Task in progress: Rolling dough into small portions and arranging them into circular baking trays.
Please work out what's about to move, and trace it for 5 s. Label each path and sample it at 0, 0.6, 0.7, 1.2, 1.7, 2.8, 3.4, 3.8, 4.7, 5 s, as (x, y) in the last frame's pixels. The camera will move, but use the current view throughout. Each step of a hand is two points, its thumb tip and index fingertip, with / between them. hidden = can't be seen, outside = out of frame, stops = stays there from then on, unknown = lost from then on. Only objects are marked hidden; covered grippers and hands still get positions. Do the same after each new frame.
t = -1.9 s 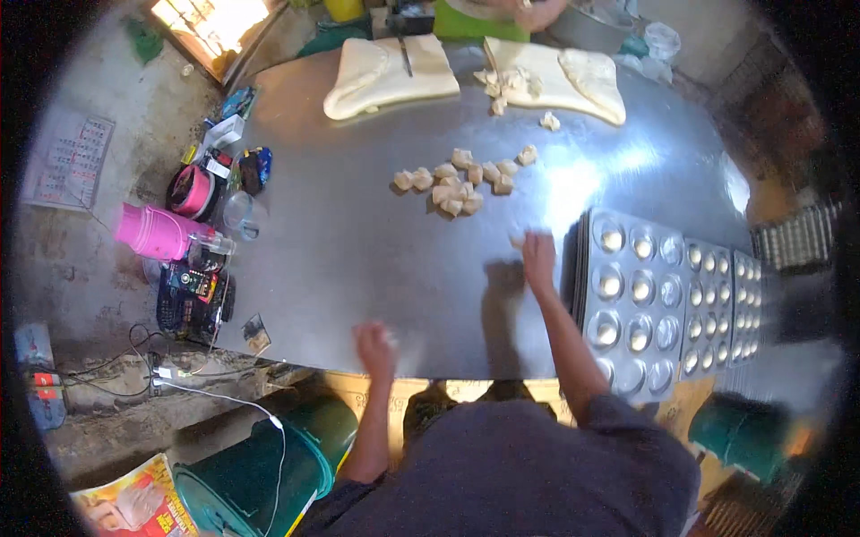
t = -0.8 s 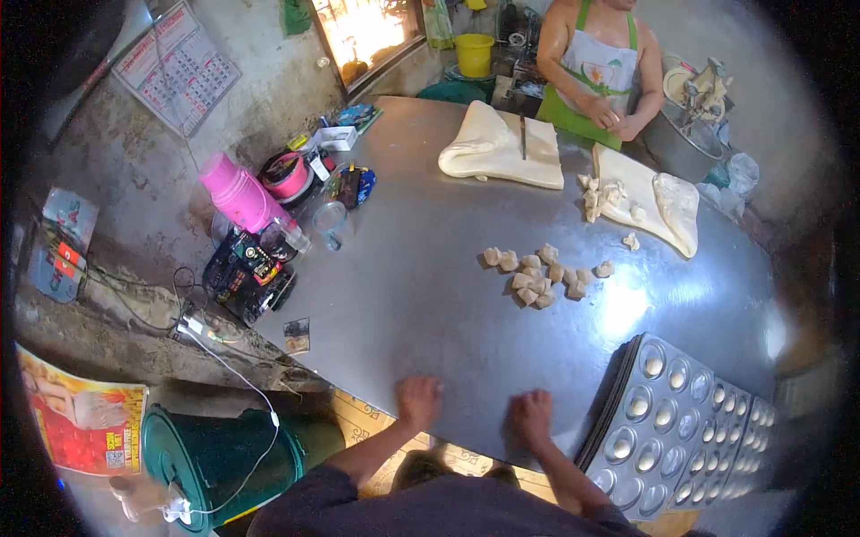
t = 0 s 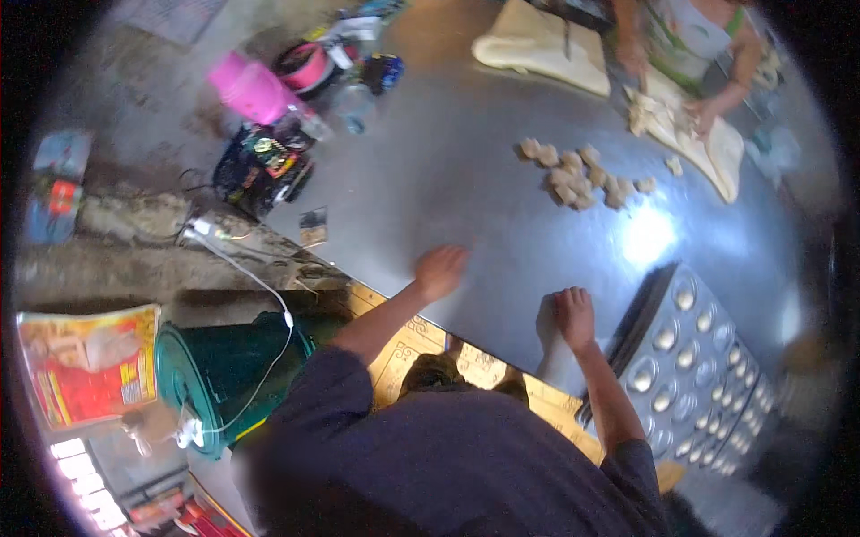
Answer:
small dough ball: (571, 309) (532, 348) (522, 315) (557, 335) (631, 427) (638, 435) stops
small dough ball: (442, 267) (450, 321) (484, 288) (501, 280) (620, 370) (440, 240) (445, 263) (479, 259) (614, 319) (685, 398)
small dough ball: (662, 401) (662, 401) (662, 401) (662, 401) (662, 401) (662, 401) (662, 401) (662, 401) (655, 391) (681, 433)
left hand: (468, 267)/(465, 263) (478, 313)/(475, 299) (503, 298)/(502, 279) (499, 290)/(506, 276) (610, 376)/(623, 366) (460, 243)/(459, 237) (469, 262)/(469, 254) (504, 269)/(501, 237) (606, 329)/(617, 310) (672, 400)/(681, 395)
right hand: (559, 304)/(560, 299) (523, 341)/(528, 329) (513, 317)/(517, 306) (556, 346)/(568, 335) (628, 432)/(639, 429) (623, 342)/(623, 342) (631, 367)/(632, 367) (644, 390)/(644, 389) (650, 395)/(663, 396) (676, 432)/(683, 433)

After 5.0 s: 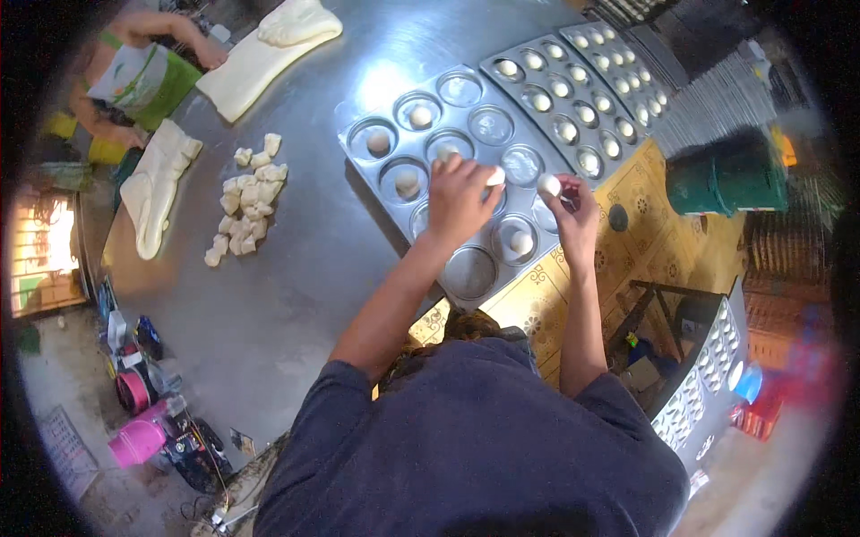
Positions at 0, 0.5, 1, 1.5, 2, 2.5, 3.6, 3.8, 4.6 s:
small dough ball: (494, 176) (485, 200) stops
small dough ball: (550, 185) (357, 264) (261, 361) (274, 372) (290, 356) (378, 235) (553, 210) stops
small dough ball: hidden hidden hidden hidden hidden hidden hidden (325, 199) (364, 215)
left hand: (492, 192)/(490, 179) (360, 278)/(347, 267) (262, 343)/(261, 349) (274, 354)/(274, 358) (294, 339)/(269, 335) (380, 248)/(370, 229) (283, 175)/(271, 171) (312, 211)/(313, 203) (295, 371)/(283, 369)
right hand: (542, 194)/(552, 180) (407, 284)/(403, 233) (378, 282)/(369, 255) (364, 294)/(357, 275) (377, 318)/(372, 304) (489, 298)/(491, 288) (516, 310)/(513, 303) (473, 300)/(467, 291) (344, 217)/(350, 213)

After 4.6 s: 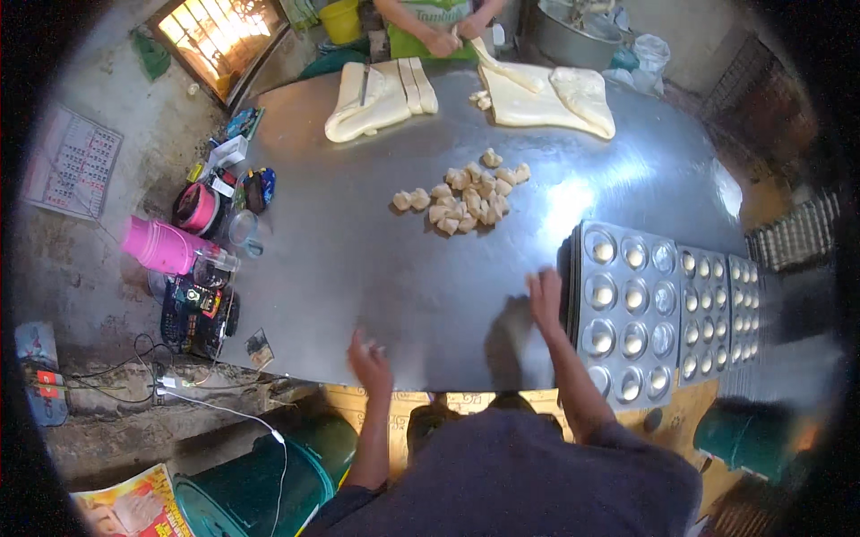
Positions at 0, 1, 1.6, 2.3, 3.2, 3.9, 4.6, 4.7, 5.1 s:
small dough ball: (540, 285) (518, 338) (490, 335) (519, 357) (571, 367) (661, 343) stops
small dough ball: (372, 349) (390, 360) (428, 341) (395, 371) (498, 327) (598, 384) stops
small dough ball: hidden hidden hidden hidden hidden hidden (518, 249) (518, 279) (505, 279)
small dough ball: hidden hidden hidden hidden hidden hidden (428, 321) (368, 328) (342, 303)
left hand: (379, 343)/(368, 332) (407, 342)/(403, 338) (443, 334)/(438, 329) (419, 356)/(414, 351) (495, 342)/(500, 326) (497, 218)/(490, 208) (434, 314)/(428, 317) (377, 326)/(369, 319) (355, 293)/(349, 287)
right hand: (529, 274)/(533, 274) (502, 330)/(503, 324) (486, 338)/(481, 324) (501, 359)/(499, 349) (568, 376)/(581, 361) (664, 353)/(670, 348) (508, 245)/(514, 244) (508, 271)/(514, 272) (492, 278)/(497, 273)

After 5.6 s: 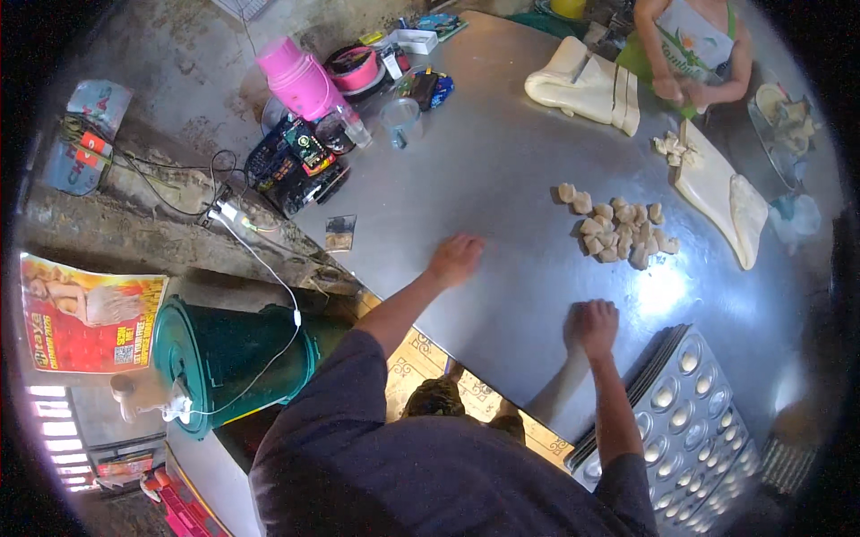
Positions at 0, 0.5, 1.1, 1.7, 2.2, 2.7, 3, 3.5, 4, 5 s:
small dough ball: (622, 484) (622, 484) (622, 484) (622, 484) (622, 484) (622, 484) (622, 484) (616, 474) (593, 446) (628, 389)
small dough ball: (653, 452) (653, 452) (653, 452) (653, 452) (653, 452) (653, 452) (653, 452) (650, 444) (639, 429) (665, 412)
small dough ball: (643, 493) (643, 493) (643, 493) (643, 493) (643, 493) (643, 493) (643, 493) (641, 487) (609, 478) (635, 426)
small dough ball: (670, 463) (670, 463) (670, 463) (670, 463) (670, 463) (670, 463) (670, 463) (667, 463) (643, 462) (660, 433)
small dough ball: (608, 462) (608, 462) (608, 462) (608, 462) (608, 462) (608, 462) (608, 462) (608, 458) (599, 419) (633, 375)
small dough ball: (595, 320) (585, 337) (561, 391) (533, 355) (594, 359) (694, 429) (695, 426) (695, 431) (679, 447) (683, 451)
small dough ball: (458, 256) (461, 278) (451, 337) (493, 324) (497, 303) (647, 374) (758, 431) (716, 397) (708, 433) (672, 527)
left hand: (481, 264)/(484, 251) (486, 288)/(487, 279) (478, 333)/(480, 318) (512, 335)/(518, 309) (490, 311)/(501, 299) (623, 366)/(637, 350) (725, 387)/(734, 378) (657, 391)/(662, 386) (555, 439)/(552, 440) (610, 377)/(624, 371)
right hand: (582, 318)/(586, 310) (572, 334)/(575, 331) (552, 377)/(557, 367) (526, 357)/(532, 346) (589, 368)/(602, 358) (689, 427)/(696, 428) (620, 487)/(620, 488) (592, 479)/(587, 475) (565, 459)/(561, 449) (526, 527)/(529, 520)

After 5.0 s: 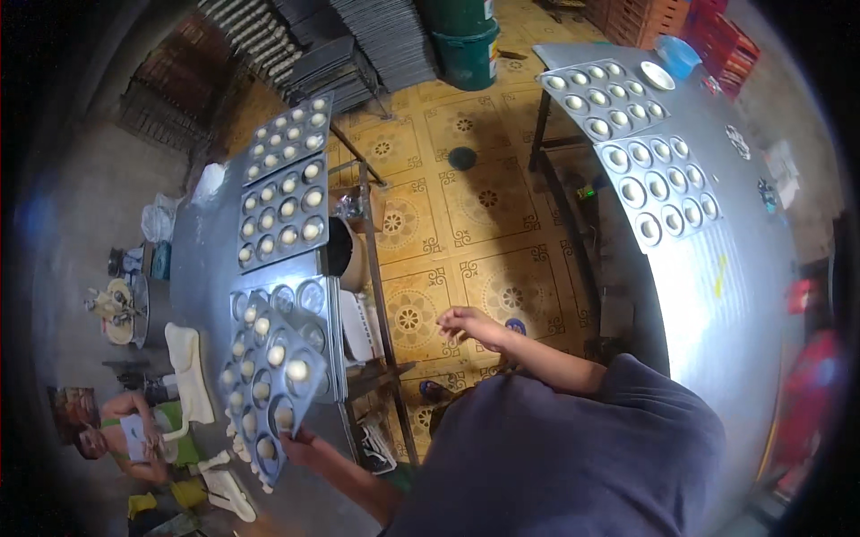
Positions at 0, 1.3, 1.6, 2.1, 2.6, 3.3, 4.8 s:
twelve-cup metal baking tray: (266, 383) (694, 310) (694, 310) hidden hidden hidden hidden
small dough ball: (284, 418) (643, 323) hidden hidden hidden hidden hidden
small dough ball: (261, 391) (675, 308) hidden hidden hidden hidden hidden
small dough ball: (297, 371) (655, 359) hidden hidden hidden hidden hidden
small dough ball: (277, 354) (681, 342) hidden hidden hidden hidden hidden
small dough ball: (266, 448) (639, 281) hidden hidden hidden hidden hidden
small dough ball: (262, 325) (710, 335) hidden hidden hidden hidden hidden
small dough ball: (250, 314) (730, 323) hidden hidden hidden hidden hidden
small dough ball: hidden hidden hidden hidden (302, 464) (367, 488) (358, 491)
small dough ball: hidden hidden hidden hidden (275, 479) (310, 448) (306, 449)
left hand: (293, 429)/(284, 424) (623, 342)/(626, 338) (550, 319)/(549, 313) (331, 412)/(326, 409) (293, 460)/(297, 463) (358, 487)/(346, 494) (350, 477)/(345, 477)
right hand: (451, 319)/(445, 322) (604, 369)/(597, 370) (610, 331)/(615, 343) (512, 339)/(515, 336) (329, 413)/(328, 405) (329, 435)/(326, 429) (327, 431)/(325, 431)

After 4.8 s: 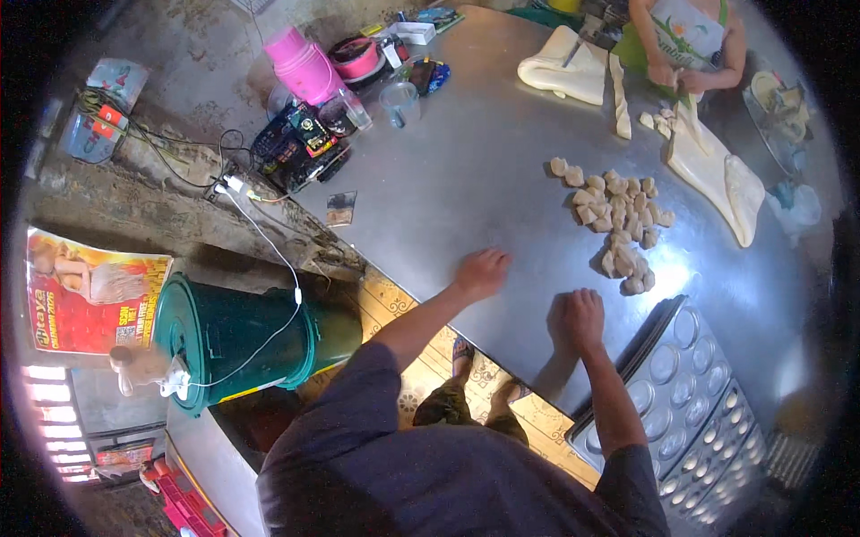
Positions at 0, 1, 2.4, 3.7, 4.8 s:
small dough ball: (485, 270) (462, 303) (687, 334) stops
small dough ball: (580, 311) (569, 366) (699, 357) stops
small dough ball: hidden hidden hidden (552, 315) (488, 262)
small dough ball: hidden hidden hidden (561, 341) (567, 304)
left hand: (507, 278)/(512, 268) (485, 303)/(487, 294) (672, 296)/(670, 283) (581, 306)/(575, 300) (504, 271)/(507, 261)
right hand: (569, 310)/(571, 305) (550, 353)/(555, 342) (697, 355)/(707, 353) (567, 311)/(550, 312) (562, 298)/(566, 292)

